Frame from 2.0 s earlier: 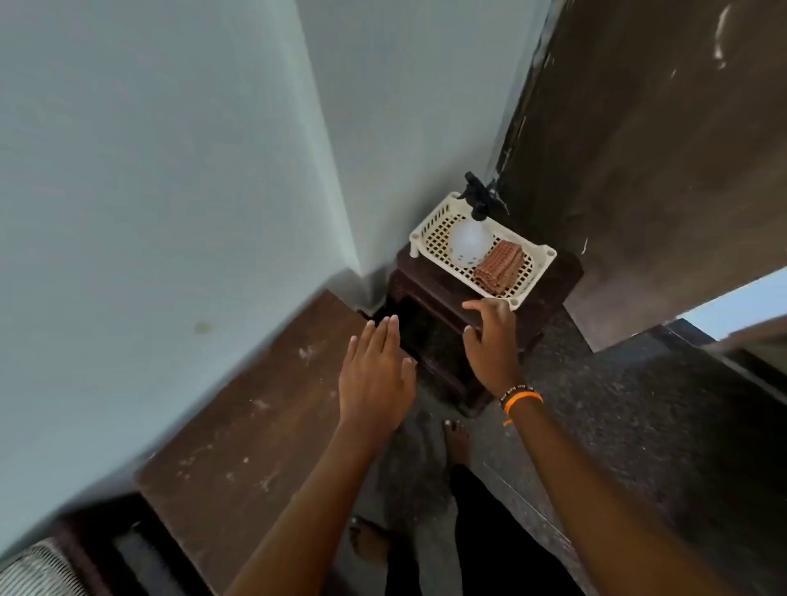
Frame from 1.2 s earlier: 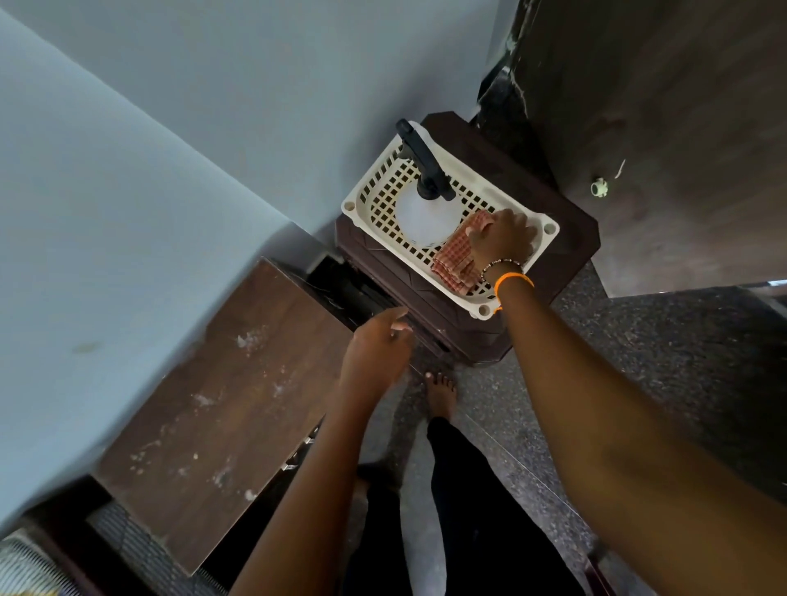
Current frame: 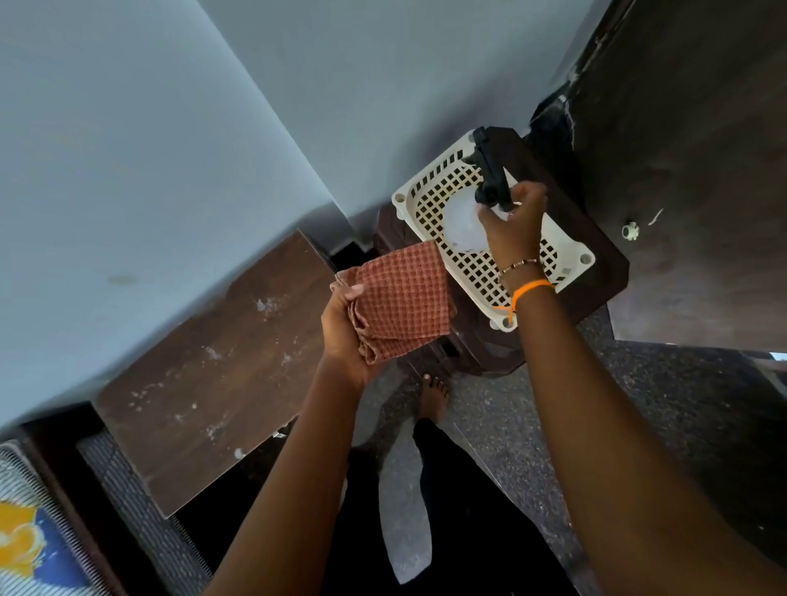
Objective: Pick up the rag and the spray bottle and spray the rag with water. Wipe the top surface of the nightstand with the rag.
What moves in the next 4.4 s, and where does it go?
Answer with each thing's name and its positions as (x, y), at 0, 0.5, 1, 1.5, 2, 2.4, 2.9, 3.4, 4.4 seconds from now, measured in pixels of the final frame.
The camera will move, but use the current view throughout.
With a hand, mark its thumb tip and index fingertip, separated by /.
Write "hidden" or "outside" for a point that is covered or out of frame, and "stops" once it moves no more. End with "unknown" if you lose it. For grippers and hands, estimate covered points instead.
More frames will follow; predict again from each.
red checkered rag: (396, 301) (378, 278) (321, 262) (310, 296) (303, 308) (316, 287) (349, 291) (357, 285) (192, 500)
white spray bottle with black trigger: (478, 206) (478, 211) (427, 327) (418, 356) (422, 372) (431, 375) (471, 219) (466, 199) hidden
left hand: (367, 288)/(393, 275) (354, 275)/(373, 262) (319, 278)/(347, 234) (310, 299)/(342, 266) (298, 311)/(333, 273) (314, 287)/(339, 246) (338, 289)/(363, 262) (352, 301)/(372, 276) (196, 516)/(200, 510)
right hand: (478, 212)/(506, 199) (466, 158)/(477, 172) (382, 296)/(382, 283) (338, 310)/(371, 311) (367, 301)/(383, 307) (375, 309)/(387, 315) (447, 157)/(452, 170) (449, 164)/(460, 156) (224, 467)/(214, 460)

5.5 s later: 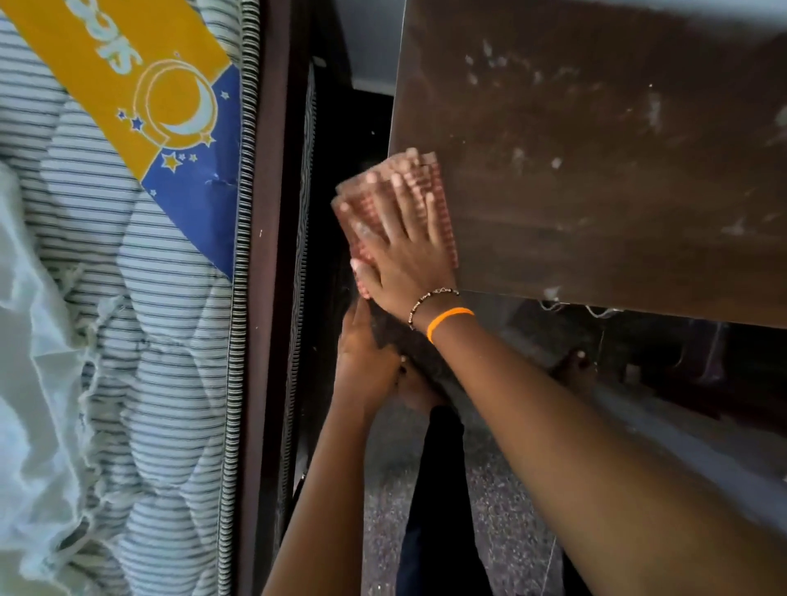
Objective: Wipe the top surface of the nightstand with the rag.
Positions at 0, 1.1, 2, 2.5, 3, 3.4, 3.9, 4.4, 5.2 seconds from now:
red checkered rag: (396, 221) (475, 129) (447, 22) (707, 55) (695, 138) (539, 185) (719, 263) (528, 261) outside
left hand: (392, 344)/(369, 282) (404, 329)/(389, 257) (479, 286)/(466, 208) (535, 280)/(553, 176) (556, 314)/(540, 205) (508, 353)/(486, 276) (487, 374)/(490, 303) (489, 365)/(493, 287) (672, 342)/(694, 281)
right hand: (359, 261)/(351, 206) (435, 168)/(449, 101) (405, 75)/outside (647, 76)/(683, 13) (634, 150)/(662, 103) (505, 226)/(499, 175) (669, 273)/(694, 228) (498, 300)/(486, 254) outside

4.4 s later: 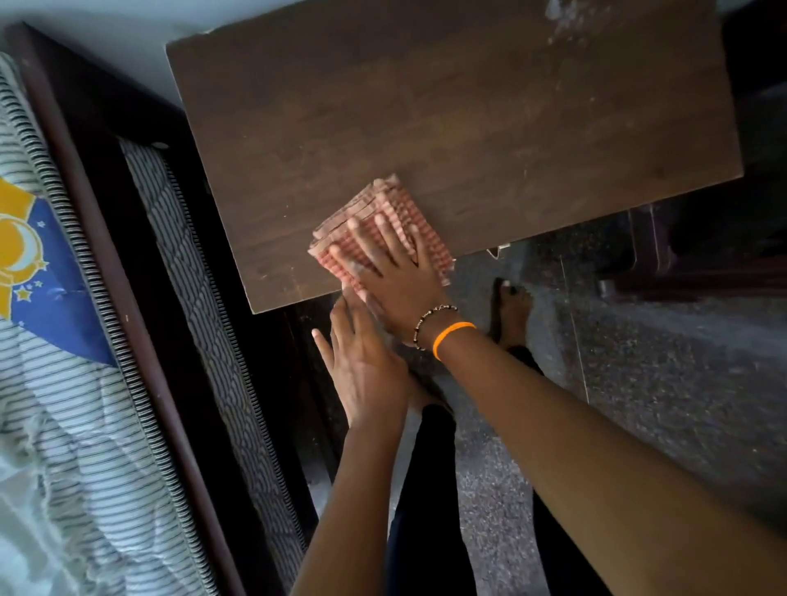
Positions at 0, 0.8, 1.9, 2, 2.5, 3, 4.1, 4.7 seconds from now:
red checkered rag: (381, 242) (695, 147) (576, 76) (518, 53) outside (698, 45) (332, 258) (355, 269)
left hand: (370, 350)/(338, 282) (540, 261)/(539, 195) (528, 250)/(506, 177) (532, 250)/(508, 171) (535, 223)/(526, 168) (548, 233)/(534, 149) (306, 378)/(250, 344) (312, 352)/(272, 322)
right hand: (367, 287)/(343, 251) (641, 170)/(656, 129) (542, 132)/(532, 81) (495, 117)/(474, 69) outside (654, 90)/(669, 31) (328, 307)/(293, 262) (372, 290)/(325, 285)

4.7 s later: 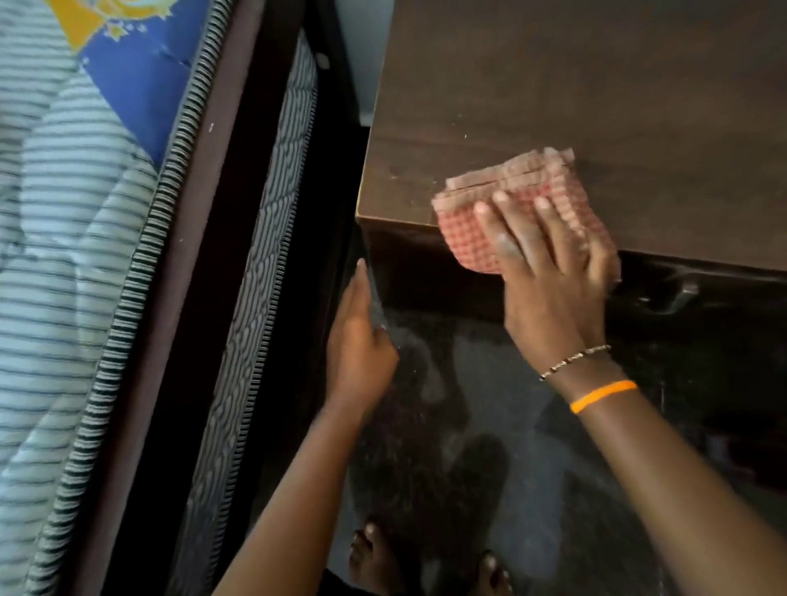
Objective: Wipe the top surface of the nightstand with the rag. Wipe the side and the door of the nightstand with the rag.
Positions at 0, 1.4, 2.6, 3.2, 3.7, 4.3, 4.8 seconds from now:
red checkered rag: (523, 215) (396, 216) (401, 282) (460, 267) (401, 290) (461, 254) (573, 258)
left hand: (377, 326)/(354, 257) (373, 300)/(373, 259) (363, 360)/(364, 336) (382, 351)/(387, 330) (380, 370)/(384, 353) (409, 341)/(408, 325) (428, 331)/(428, 266)
right hand: (513, 268)/(480, 211) (401, 260)/(364, 232) (413, 309)/(388, 295) (463, 301)/(426, 285) (418, 322)/(402, 310) (442, 289)/(429, 260) (511, 276)/(525, 250)

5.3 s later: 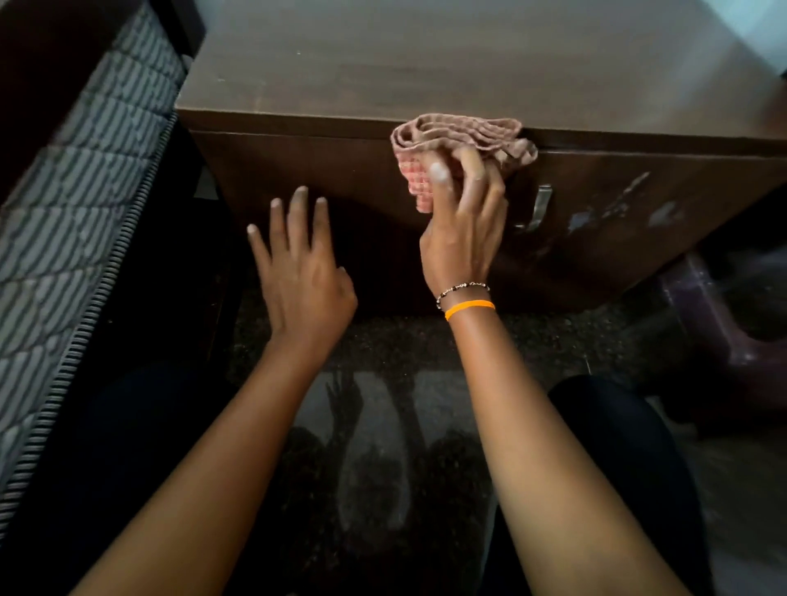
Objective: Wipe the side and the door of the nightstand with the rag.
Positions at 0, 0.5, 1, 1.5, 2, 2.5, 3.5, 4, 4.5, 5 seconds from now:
red checkered rag: (457, 152) (441, 161) (433, 275) (479, 189) (448, 245) (413, 303) (414, 317) (472, 238) (432, 266) (511, 181)
left hand: (336, 272)/(317, 199) (361, 274)/(387, 202) (379, 272)/(394, 194) (388, 267)/(396, 194) (367, 267)/(395, 193) (346, 303)/(366, 237) (352, 298)/(369, 236) (353, 294)/(368, 236) (350, 306)/(363, 237) (420, 279)/(444, 209)
right hand: (445, 197)/(426, 151) (435, 204)/(414, 166) (430, 251)/(457, 256) (452, 207)/(483, 186) (452, 232)/(474, 223) (432, 299)/(444, 297) (452, 312)/(450, 316) (467, 244)/(498, 215) (423, 295)/(413, 268) (499, 209)/(496, 180)

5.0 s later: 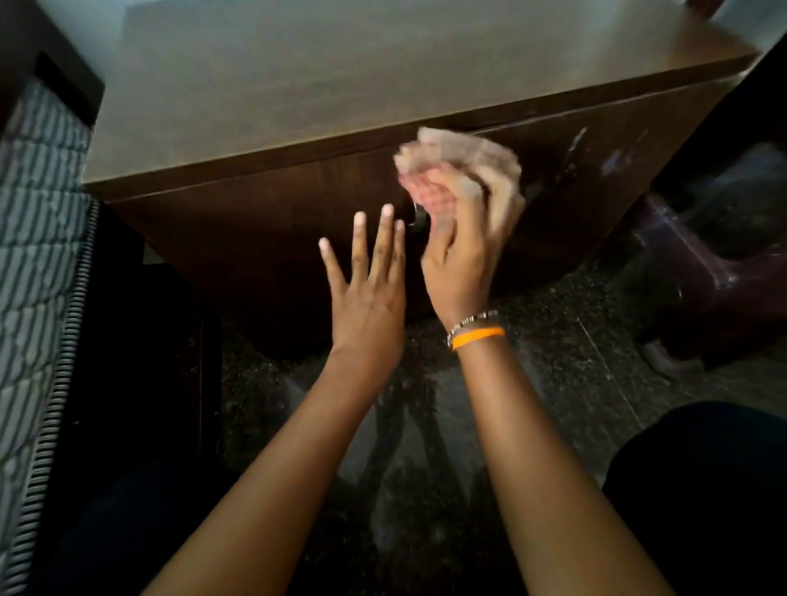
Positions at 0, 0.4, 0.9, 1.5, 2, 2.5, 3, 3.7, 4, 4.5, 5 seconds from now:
red checkered rag: (453, 170) (494, 137) (549, 194) (619, 175) (663, 110) (660, 120) (650, 113) (542, 166) (516, 207) (500, 246) (445, 230)
left hand: (392, 290)/(396, 214) (417, 273)/(431, 206) (419, 289)/(425, 210) (484, 185)/(518, 99) (503, 174)/(538, 86) (499, 166)/(535, 93) (502, 157)/(530, 90) (434, 265)/(460, 197) (435, 280)/(465, 209) (429, 265)/(455, 192) (395, 224)/(419, 199)
right hand: (449, 200)/(438, 173) (495, 164)/(510, 119) (558, 192)/(569, 160) (621, 145)/(651, 154) (638, 108)/(667, 83) (648, 100)/(689, 103) (625, 96)/(644, 90) (515, 189)/(518, 171) (514, 218)/(511, 210) (509, 246)/(492, 232) (460, 204)/(475, 205)

